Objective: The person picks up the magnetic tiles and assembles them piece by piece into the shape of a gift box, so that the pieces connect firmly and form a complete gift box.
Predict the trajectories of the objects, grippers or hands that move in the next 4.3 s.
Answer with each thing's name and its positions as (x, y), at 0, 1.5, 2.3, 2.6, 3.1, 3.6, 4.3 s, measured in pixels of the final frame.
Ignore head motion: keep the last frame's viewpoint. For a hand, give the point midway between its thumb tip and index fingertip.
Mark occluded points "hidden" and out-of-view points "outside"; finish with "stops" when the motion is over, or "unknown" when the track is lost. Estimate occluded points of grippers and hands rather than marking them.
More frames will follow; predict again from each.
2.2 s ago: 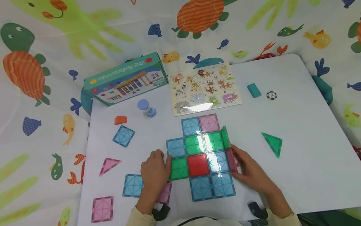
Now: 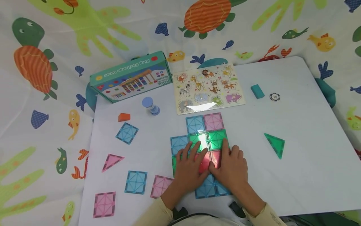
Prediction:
red square magnetic tile: (217, 159) (224, 159) (216, 172) (226, 159) (232, 158) (221, 156) (218, 159)
blue square magnetic tile: hidden hidden (210, 175) (198, 166) (156, 144) stops
left hand: (206, 159) (213, 169) (209, 176) (196, 166) (152, 144) (150, 147) (170, 158)
right hand: (215, 153) (221, 156) (215, 163) (225, 156) (230, 153) (220, 152) (233, 155)

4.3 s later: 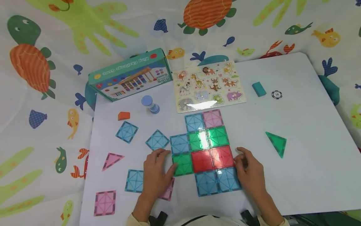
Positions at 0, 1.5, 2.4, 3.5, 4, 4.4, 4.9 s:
green square magnetic tile: (218, 136) (225, 138) (207, 166) (206, 164) (213, 159) (225, 139) (214, 138)
green square magnetic tile: hidden hidden (204, 166) (203, 166) (197, 169) (179, 157) (184, 162)
left hand: (169, 157) (203, 162) (203, 167) (202, 166) (195, 169) (178, 158) (185, 161)
right hand: (234, 154) (221, 137) (206, 159) (206, 161) (214, 157) (224, 138) (213, 135)

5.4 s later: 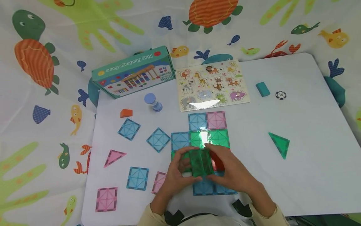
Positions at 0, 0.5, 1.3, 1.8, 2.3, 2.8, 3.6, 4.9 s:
blue square magnetic tile: (159, 140) (159, 140) (159, 140) (160, 139) (161, 134) (241, 136) stops
green square magnetic tile: (201, 162) (223, 157) (243, 158) stops
left hand: (193, 163) (197, 162) (183, 159) (154, 142) (158, 138) (233, 137) (227, 139) (201, 160)
right hand: (204, 163) (228, 158) (243, 158) (250, 164) (251, 162) (249, 161) (250, 161) (245, 145)

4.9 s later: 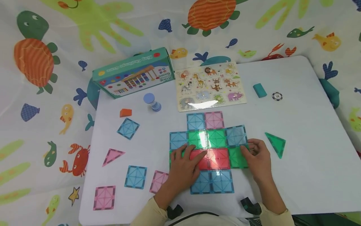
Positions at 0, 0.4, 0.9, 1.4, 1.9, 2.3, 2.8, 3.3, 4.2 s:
blue square magnetic tile: (236, 136) (234, 134) (228, 135) stops
blue square magnetic tile: (201, 183) (201, 183) (201, 183) (201, 183) (201, 183) (201, 183) (201, 183) (208, 187) (209, 184)
left hand: (199, 159) (199, 159) (199, 159) (199, 159) (199, 159) (198, 159) (208, 177) (212, 184) (215, 182)
right hand: (242, 144) (233, 145) (226, 146) (226, 145) (229, 141) (233, 153) (232, 164) stops

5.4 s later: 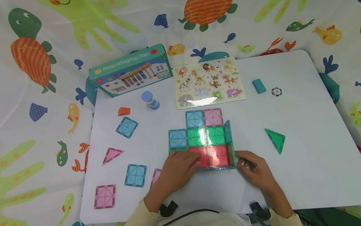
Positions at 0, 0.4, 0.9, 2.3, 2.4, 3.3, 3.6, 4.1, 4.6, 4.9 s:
green square magnetic tile: (172, 152) (172, 152) (182, 157) (188, 157) stops
blue square magnetic tile: (178, 138) (178, 138) (178, 138) (186, 134) stops
left hand: (196, 160) (166, 153) (168, 150) (184, 146) (184, 146) (188, 162) (186, 160) (189, 158) stops
right hand: (234, 161) (233, 158) (233, 157) (233, 157) (233, 157) (233, 157) (233, 157) (238, 143) (215, 111) (209, 111)

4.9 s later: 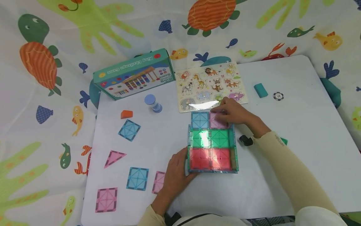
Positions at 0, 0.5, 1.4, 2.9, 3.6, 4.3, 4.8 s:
pink square magnetic tile: (218, 121) (219, 122) (221, 128) stops
blue square magnetic tile: (200, 121) (201, 121) (200, 127) stops
pink square magnetic tile: (159, 182) (159, 182) (159, 182) (159, 182) (170, 185) (171, 182) (212, 180)
left hand: (192, 161) (192, 161) (192, 162) (192, 165) (169, 182) (163, 181) (191, 168)
right hand: (211, 114) (208, 115) (206, 127) (226, 163) stops

